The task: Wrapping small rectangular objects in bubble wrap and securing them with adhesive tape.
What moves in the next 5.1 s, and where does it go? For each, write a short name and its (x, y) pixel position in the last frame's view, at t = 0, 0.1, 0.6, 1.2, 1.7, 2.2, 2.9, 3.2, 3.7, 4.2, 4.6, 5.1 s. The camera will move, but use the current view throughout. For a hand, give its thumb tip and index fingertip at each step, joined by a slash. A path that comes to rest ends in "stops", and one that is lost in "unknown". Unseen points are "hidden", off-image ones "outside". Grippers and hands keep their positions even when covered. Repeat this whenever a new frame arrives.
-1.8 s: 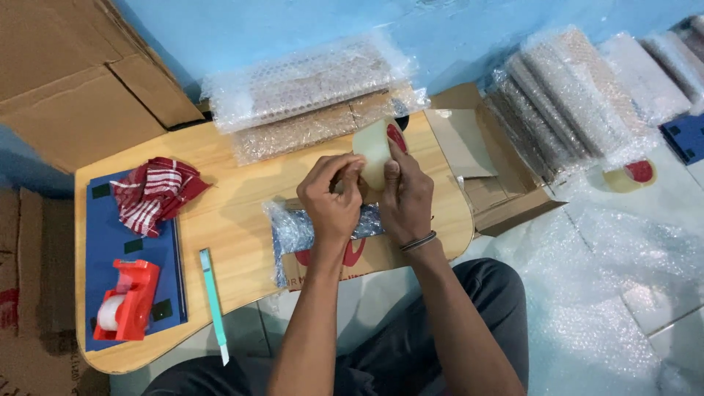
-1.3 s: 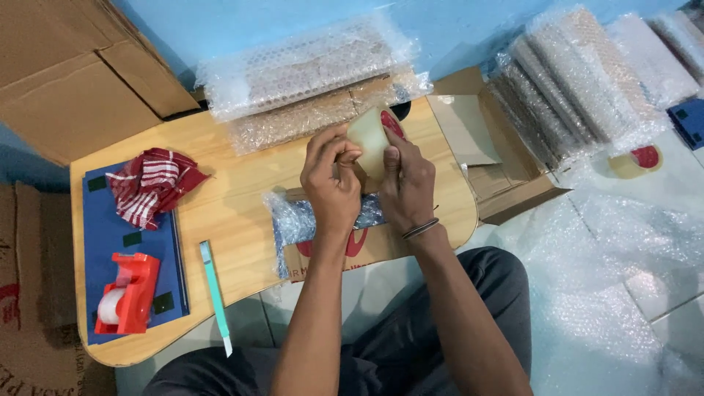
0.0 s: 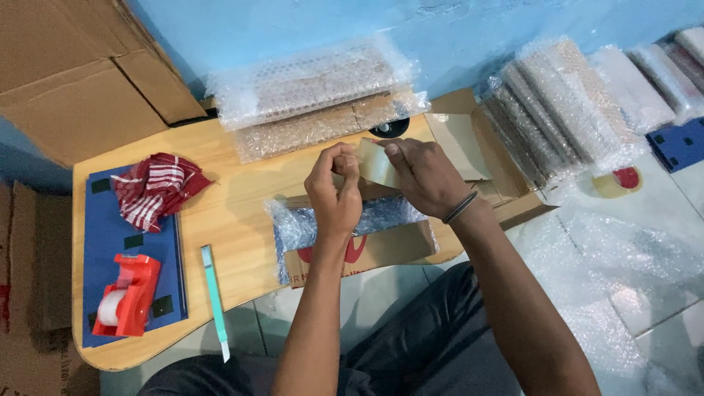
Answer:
left hand: (351, 157)/(355, 151) (352, 156)/(359, 146) (378, 162)/(372, 154) (372, 161)/(374, 162) (370, 160)/(371, 161) (377, 167)/(371, 158) (378, 165)/(383, 174) (361, 161)/(370, 168) (336, 153)/(347, 161) (333, 149)/(341, 155) (344, 157)/(357, 140) (341, 150)/(360, 160)
right hand: (389, 140)/(378, 155) (394, 137)/(382, 155) (405, 140)/(389, 162) (398, 168)/(388, 141) (382, 158)/(389, 149) (429, 132)/(387, 156) (400, 137)/(401, 181) (397, 149)/(399, 185) (385, 171)/(390, 178) (382, 188)/(393, 174) (388, 183)/(399, 174) (387, 189)/(398, 180)

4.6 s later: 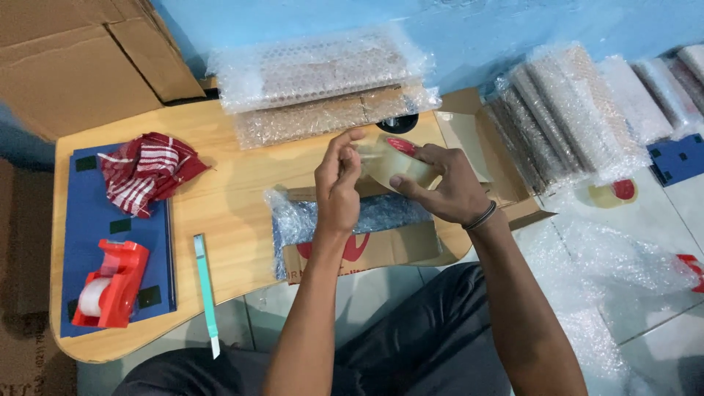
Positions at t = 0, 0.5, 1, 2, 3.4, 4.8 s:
clear packing tape roll with red core: (398, 162) (396, 165) (394, 165) (399, 165) (403, 173) (415, 281)
left hand: (350, 152)/(365, 135) (348, 143)/(367, 156) (328, 140)/(346, 145) (350, 144)/(362, 143) (352, 154)/(339, 122) (372, 174)/(360, 162)
right hand: (394, 182)/(405, 173) (393, 188)/(403, 179) (395, 189)/(405, 181) (390, 187)/(408, 181) (400, 198)/(419, 189) (409, 326)/(395, 300)

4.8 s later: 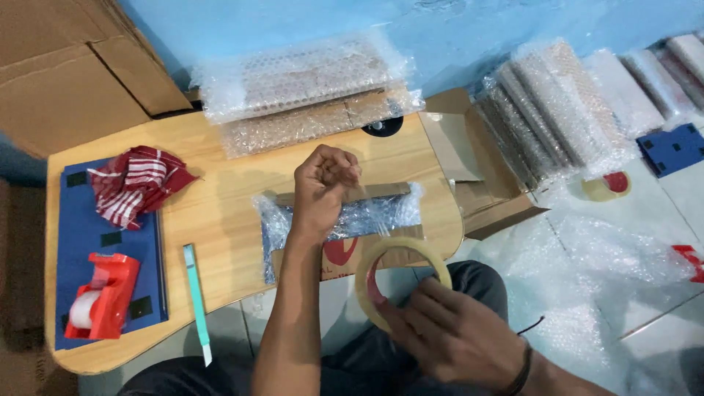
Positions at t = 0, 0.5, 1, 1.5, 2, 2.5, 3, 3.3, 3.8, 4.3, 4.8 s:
clear packing tape roll with red core: (401, 283) (385, 277) (349, 279) (378, 285) (364, 311) (369, 294) (375, 291) (370, 283) (372, 281) (371, 272) (368, 261)
left hand: (358, 179)/(345, 167) (350, 176)/(336, 168) (336, 182)/(318, 168) (344, 187)/(325, 178) (358, 207)/(346, 196) (356, 195)/(345, 178) (360, 187)/(341, 173) (358, 180)/(342, 168) (328, 183)/(342, 131) (306, 147)/(322, 143) (270, 152)/(298, 150)
right hand: (395, 327)/(381, 303) (386, 327)/(382, 310) (351, 337)/(336, 309) (370, 342)/(370, 323) (341, 358)/(356, 350) outside/(341, 370) (365, 191)/(368, 219) (344, 189)/(350, 209) (357, 188)/(353, 198) (340, 195)/(343, 197) (343, 209)/(339, 183)

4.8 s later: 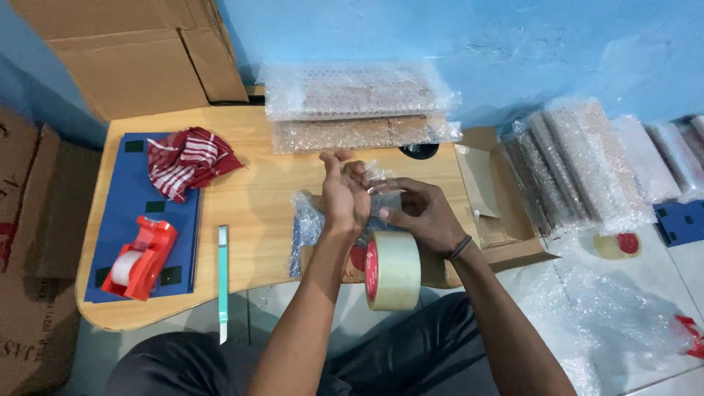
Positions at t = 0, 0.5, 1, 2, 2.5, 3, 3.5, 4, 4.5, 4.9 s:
clear packing tape roll with red core: (393, 271) (393, 275) (390, 283) (382, 281) (375, 292) (374, 295) (390, 295) (383, 305) (391, 315) (396, 323)
bubble-wrapped blue item in cardboard sleeve: (368, 232) (368, 232) (372, 238) (372, 236) (368, 235) (370, 238) (368, 237) (368, 239) (368, 247) (369, 250)
left hand: (316, 152)/(342, 155) (379, 180)/(372, 188) (379, 224)/(383, 220) (375, 213)/(381, 216) (378, 226)/(376, 218) (375, 236)/(376, 231) (390, 273)/(382, 267) (395, 301)/(383, 325) (407, 314)/(390, 342) (410, 320)/(401, 333)
right hand: (380, 217)/(379, 192) (377, 229)/(379, 206) (374, 231)/(384, 212) (390, 223)/(391, 193) (376, 225)/(373, 208) (378, 209)/(376, 203) (381, 213)/(376, 203) (383, 209)/(385, 209) (377, 212)/(377, 207) (377, 215)/(375, 208)

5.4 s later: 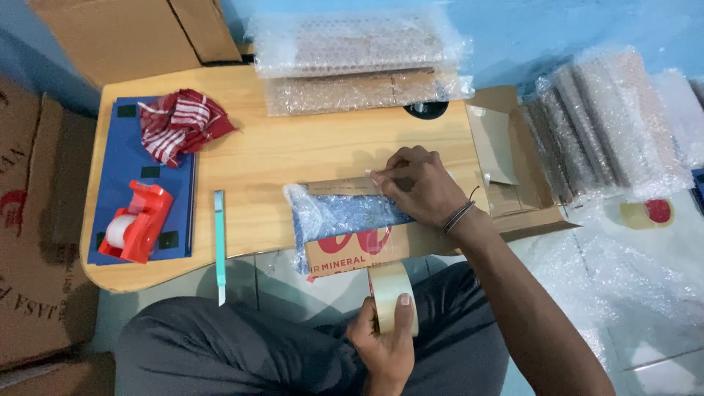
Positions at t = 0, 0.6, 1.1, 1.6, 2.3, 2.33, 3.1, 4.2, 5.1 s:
clear packing tape roll with red core: (393, 299) (386, 286) (384, 286) (387, 294) (397, 302) (397, 303) (420, 352) (369, 337) (341, 366)
bubble-wrapped blue item in cardboard sleeve: (372, 221) (375, 216) (376, 217) (391, 226) (404, 238) (403, 239) (447, 277) (414, 316) outside
left hand: (404, 300)/(400, 308) (400, 300)/(394, 285) (394, 300)/(394, 280) (397, 312)/(397, 293) (402, 322)/(401, 296) (403, 322)/(401, 295) (431, 382)/(425, 357) (414, 358)/(373, 369) outside
right hand: (378, 180)/(377, 176) (379, 194)/(374, 177) (388, 208)/(377, 184) (394, 313)/(388, 181) (393, 300)/(397, 187) (394, 299)/(398, 187) (441, 339)/(460, 215) (426, 390)/(410, 313) outside/(423, 383)

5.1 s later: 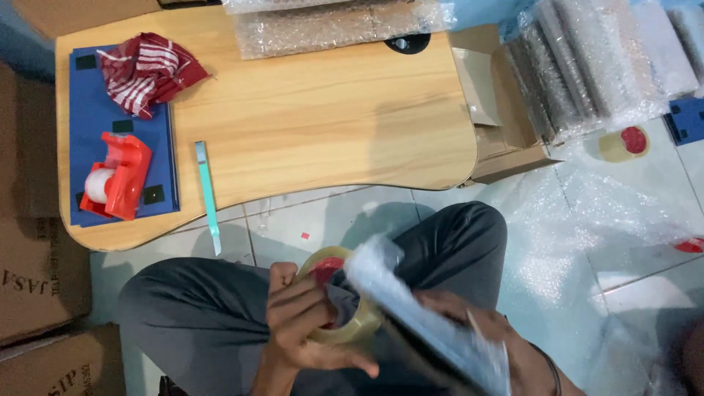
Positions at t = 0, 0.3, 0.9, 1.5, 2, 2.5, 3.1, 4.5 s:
clear packing tape roll with red core: (337, 295) (327, 319) (356, 331) (362, 336) (338, 310) (362, 307) (356, 299) (372, 309)
bubble-wrapped blue item in cardboard sleeve: (429, 328) (409, 355) (430, 370) (454, 387) (433, 309) (443, 300) (424, 300) (400, 291)
left hand: (383, 362)/(333, 336) (339, 351)/(321, 344) (340, 366)/(336, 346) (356, 359)/(347, 363) (360, 361)/(345, 345) (392, 347)/(365, 341) (404, 331)/(373, 319) (396, 333)/(377, 313)
right hand: (442, 385)/(415, 304) outside/(424, 346) unknown

